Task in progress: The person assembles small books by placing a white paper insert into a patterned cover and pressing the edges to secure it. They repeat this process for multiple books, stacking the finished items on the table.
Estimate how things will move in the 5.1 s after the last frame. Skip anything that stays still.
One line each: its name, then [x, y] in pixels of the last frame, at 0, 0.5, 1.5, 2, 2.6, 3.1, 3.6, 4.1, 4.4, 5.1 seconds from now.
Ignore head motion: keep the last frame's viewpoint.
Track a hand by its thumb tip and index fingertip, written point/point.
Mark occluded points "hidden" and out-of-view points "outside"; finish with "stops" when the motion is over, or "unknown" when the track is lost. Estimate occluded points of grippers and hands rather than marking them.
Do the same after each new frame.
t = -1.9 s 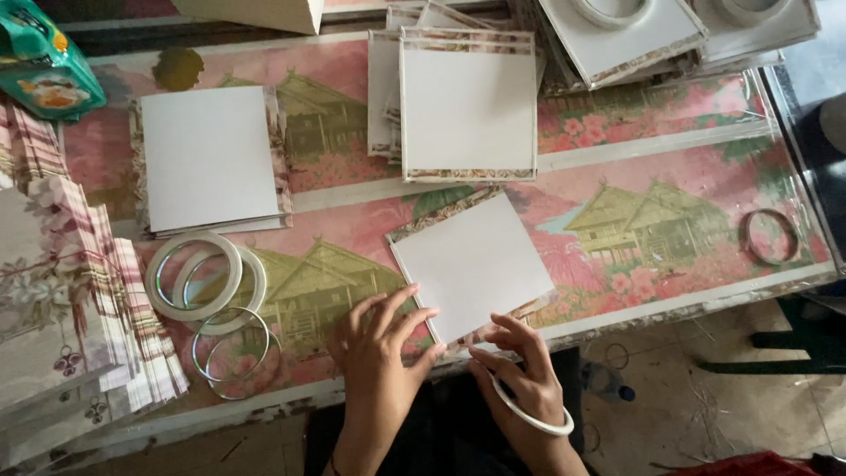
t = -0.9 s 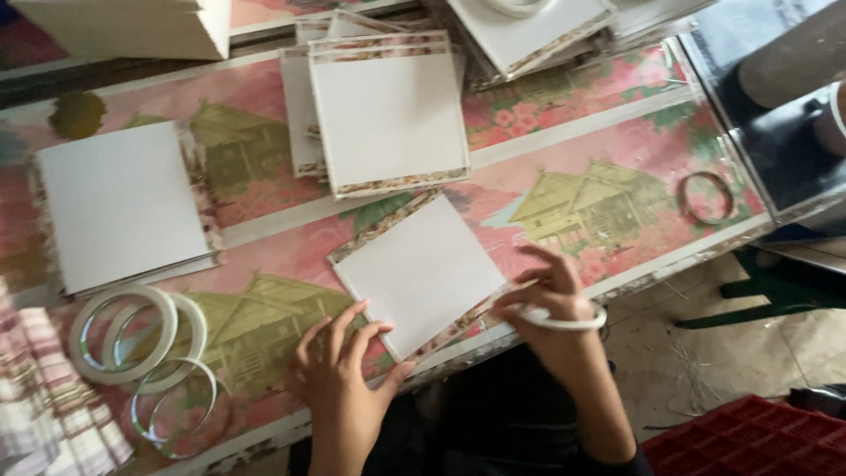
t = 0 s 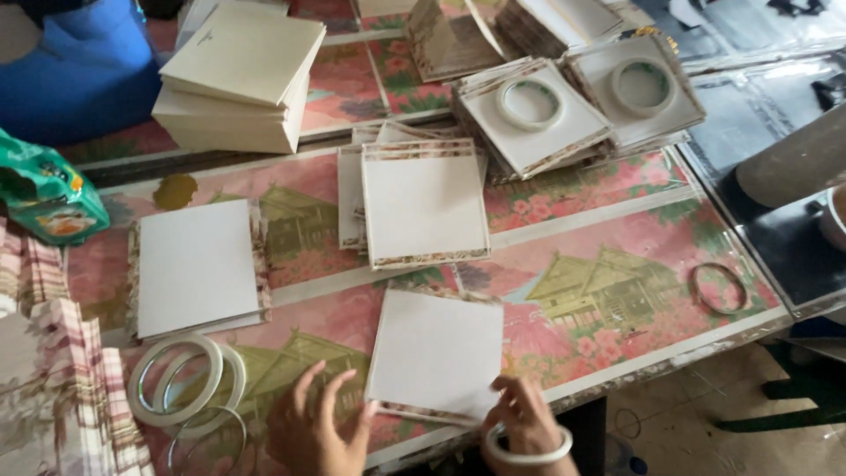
white square card with patterned edges: [436, 353] [437, 353] [438, 347] [435, 347] [433, 344] [428, 346] [427, 350] [427, 347] stops
thin white tape roll: [527, 444] outside [504, 439] [587, 357] [557, 414] [481, 475] [502, 458] [506, 438] [574, 363] [548, 376]
left hand: [374, 402]/[351, 377] [420, 428]/[407, 424] [425, 442]/[414, 417] [425, 440]/[410, 421] [383, 422]/[369, 404] [416, 423]/[404, 418] [419, 442]/[405, 417] [431, 438]/[407, 416] [427, 441]/[405, 421] [413, 432]/[385, 411]
right hand: [488, 428]/[487, 428] [441, 460]/[435, 437] [443, 424]/[451, 422] [524, 356]/[529, 353] [514, 393]/[515, 364] [415, 456]/[418, 407] [442, 433]/[442, 431] [441, 424]/[446, 411] [508, 365]/[513, 359] [512, 358]/[514, 368]

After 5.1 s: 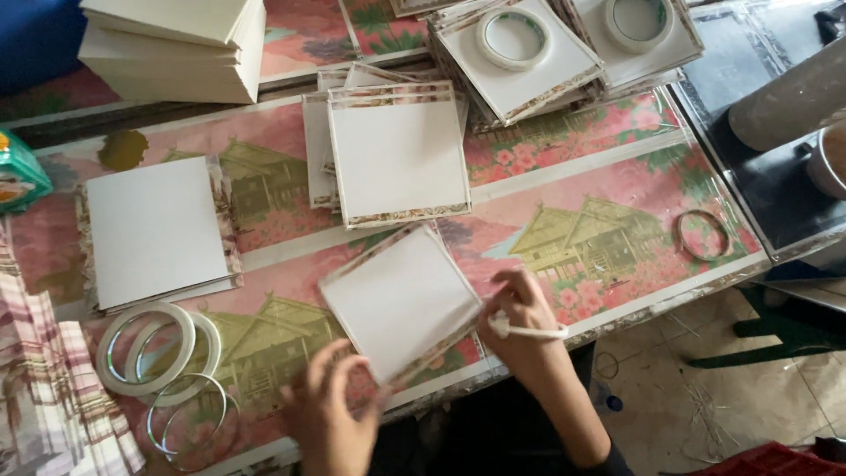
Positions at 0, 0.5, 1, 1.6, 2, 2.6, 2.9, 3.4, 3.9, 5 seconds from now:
white square card with patterned edges: [402, 303] [400, 306] [397, 305] [396, 324] [388, 127] stops
white square card with patterned edges: hidden hidden hidden hidden hidden [371, 301] [393, 304] [422, 316] stops
thin white tape roll: [529, 329] [522, 392] [538, 428] [568, 315] [572, 318] [575, 317] [556, 365] [467, 414] [463, 421] [566, 394]
left hand: [395, 387]/[367, 369] [442, 361]/[437, 331] [465, 362]/[434, 330] [420, 388]/[442, 338] [396, 229]/[377, 174] [473, 373]/[436, 316] [343, 366]/[342, 333] [382, 398]/[378, 382] [384, 405]/[376, 380] [379, 395]/[382, 378]
right hand: [493, 312]/[495, 322] [474, 362]/[465, 356] [485, 384]/[489, 382] [530, 276]/[529, 272] [534, 275]/[532, 275] [533, 277]/[538, 274] [505, 319]/[505, 307] [406, 400]/[407, 397] [399, 410]/[400, 408] [497, 376]/[524, 380]

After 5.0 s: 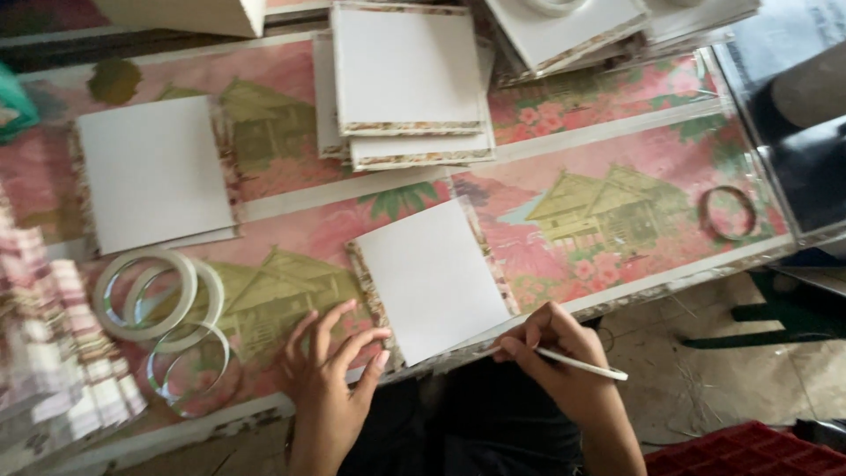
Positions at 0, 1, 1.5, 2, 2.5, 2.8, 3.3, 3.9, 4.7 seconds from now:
white square card with patterned edges: [431, 280] [429, 280] [432, 279] [433, 280] [421, 262] [419, 258] [419, 258] [419, 258] [429, 268]
thin white tape roll: [579, 364] [534, 362] [595, 341] [572, 341] [479, 386] [491, 389] [484, 360] [575, 282] [479, 377]
left hand: [385, 355]/[389, 339] [405, 366]/[387, 344] [400, 366]/[383, 344] [398, 366]/[382, 342] [408, 334]/[398, 329] [412, 345]/[390, 329] [416, 352]/[395, 327] [412, 350]/[394, 328] [418, 335]/[397, 315]
right hand: [508, 343]/[536, 348] [472, 343]/[494, 349] [528, 312]/[534, 310] [516, 311]/[525, 311] [420, 361]/[423, 353] [429, 364]/[426, 343] [427, 338]/[431, 334] [509, 269]/[518, 268] [428, 358]/[431, 358]

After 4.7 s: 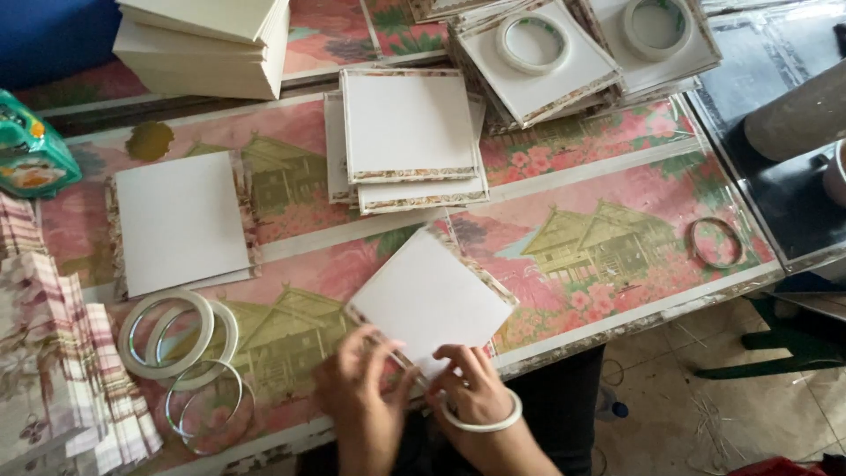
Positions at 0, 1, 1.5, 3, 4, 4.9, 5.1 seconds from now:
white square card with patterned edges: [431, 303] [429, 304] [425, 301] [438, 296] [438, 294] [414, 289] [412, 293]
thin white tape roll: [481, 409] [494, 392] [521, 369] [506, 423] [569, 335] [540, 357] [536, 360]
left hand: [421, 368]/[401, 349] [410, 395]/[404, 363] [418, 391]/[403, 363] [420, 380]/[410, 364] [427, 388]/[411, 366] [386, 358]/[362, 329] [458, 344]/[451, 305]
right hand: [432, 391]/[434, 390] [437, 374]/[446, 370] [452, 368]/[457, 357] [449, 398]/[441, 389] [506, 330]/[511, 328] [487, 338]/[491, 334] [487, 339]/[490, 337]

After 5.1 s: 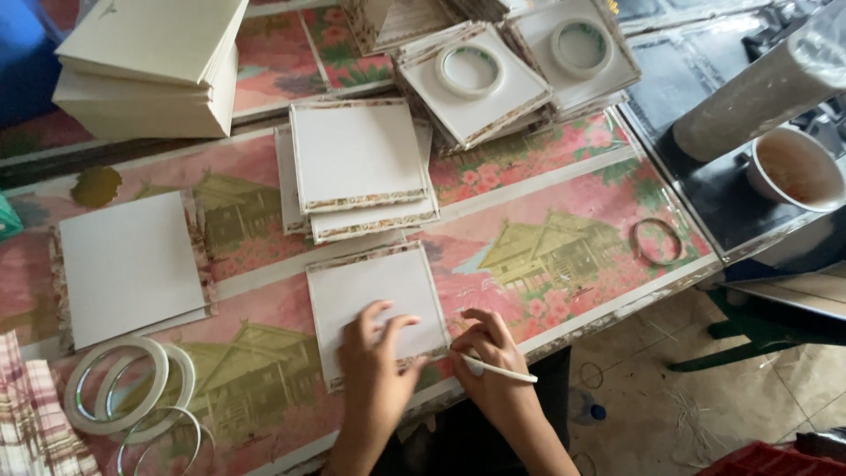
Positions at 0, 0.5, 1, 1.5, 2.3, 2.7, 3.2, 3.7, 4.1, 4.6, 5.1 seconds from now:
white square card with patterned edges: [377, 315] [380, 313] [399, 360] [359, 170] [363, 157] stops
white square card with patterned edges: [131, 268] [131, 268] [131, 268] [131, 268] [271, 297] [331, 320] [392, 346] [395, 343] [397, 342] [401, 340] [416, 322]
thin white tape roll: [500, 369] [517, 396] [554, 368] [536, 341] [537, 338] [539, 364] [451, 423] [436, 428] [477, 428] [539, 394] [504, 418]
left hand: [426, 362]/[415, 323] [447, 356]/[426, 321] [450, 443]/[432, 361] [379, 202]/[391, 174] [390, 350]/[342, 300] [335, 383]/[322, 350] [355, 404]/[354, 401] [361, 419]/[359, 406] [371, 425]/[358, 410] [368, 424]/[355, 409] [361, 368]/[343, 353]
right hand: [452, 353]/[455, 351] [465, 366]/[464, 363] [506, 325]/[503, 322] [487, 301]/[489, 302] [497, 298]/[495, 296] [490, 320]/[489, 316] [390, 412]/[391, 409] [376, 420]/[378, 418] [413, 412]/[414, 405] [480, 372]/[490, 374] [456, 396]/[457, 397]

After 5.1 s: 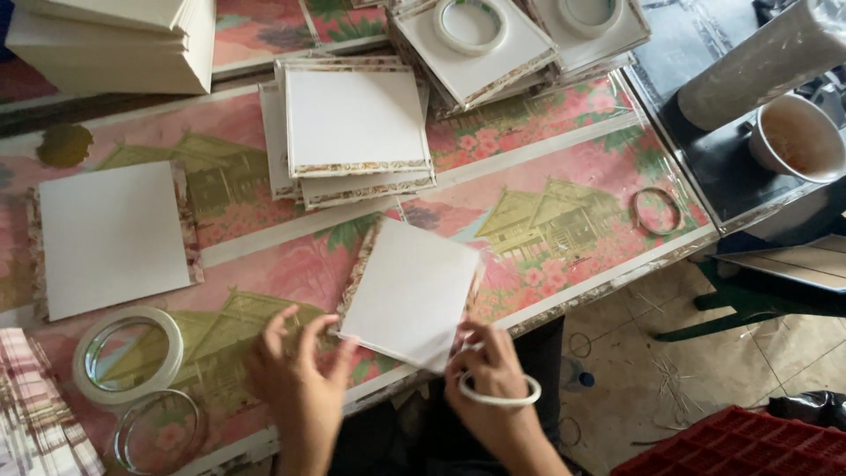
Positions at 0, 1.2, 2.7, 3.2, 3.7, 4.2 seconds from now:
white square card with patterned edges: [412, 294] [407, 290] [435, 276] [433, 284] [414, 295] [415, 293]
thin white tape roll: [500, 389] [475, 377] [535, 347] [450, 396] [486, 401] [480, 381]
left hand: [356, 340]/[337, 326] [390, 377]/[383, 348] [376, 350]/[358, 331] [397, 352]/[390, 345] [404, 376]/[395, 349] [413, 376]/[395, 346]
right hand: [452, 367]/[453, 369] [414, 360]/[422, 359] [492, 327]/[494, 328] [401, 376]/[397, 371] [429, 375]/[430, 374] [426, 364]/[430, 365]

